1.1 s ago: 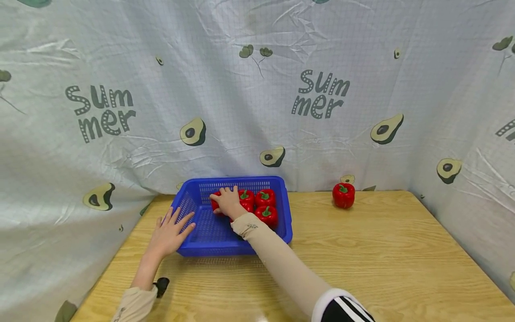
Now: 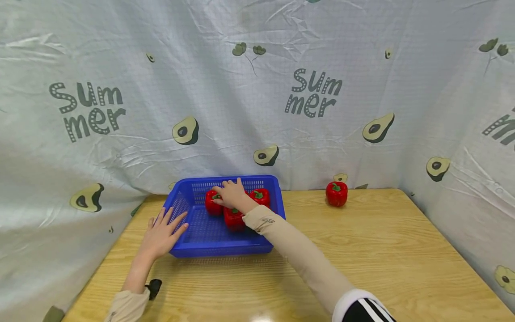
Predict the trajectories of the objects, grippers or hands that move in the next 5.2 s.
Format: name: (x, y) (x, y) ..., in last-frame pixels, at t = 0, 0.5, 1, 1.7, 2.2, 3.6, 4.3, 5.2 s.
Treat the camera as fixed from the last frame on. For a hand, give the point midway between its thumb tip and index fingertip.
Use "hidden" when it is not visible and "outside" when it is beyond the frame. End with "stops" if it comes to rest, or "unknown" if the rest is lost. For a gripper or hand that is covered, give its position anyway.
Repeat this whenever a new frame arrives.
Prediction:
right hand: (209, 195) (214, 197) (222, 205) (260, 208) (290, 203) (327, 188) (328, 190) (327, 192)

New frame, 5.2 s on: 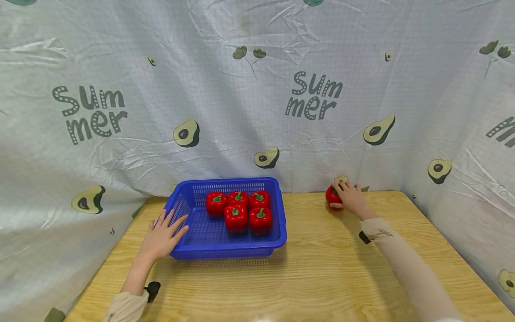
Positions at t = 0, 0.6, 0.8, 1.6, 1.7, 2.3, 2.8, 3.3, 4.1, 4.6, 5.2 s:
red bell pepper: (336, 197) (332, 192) (328, 193) (312, 196) (310, 196) (293, 198) (272, 200) (237, 208) (206, 213) (203, 217) (207, 223)
right hand: (327, 194) (323, 192) (319, 193) (303, 197) (301, 198) (284, 200) (261, 200) (228, 207) (196, 211) (194, 213) (197, 220)

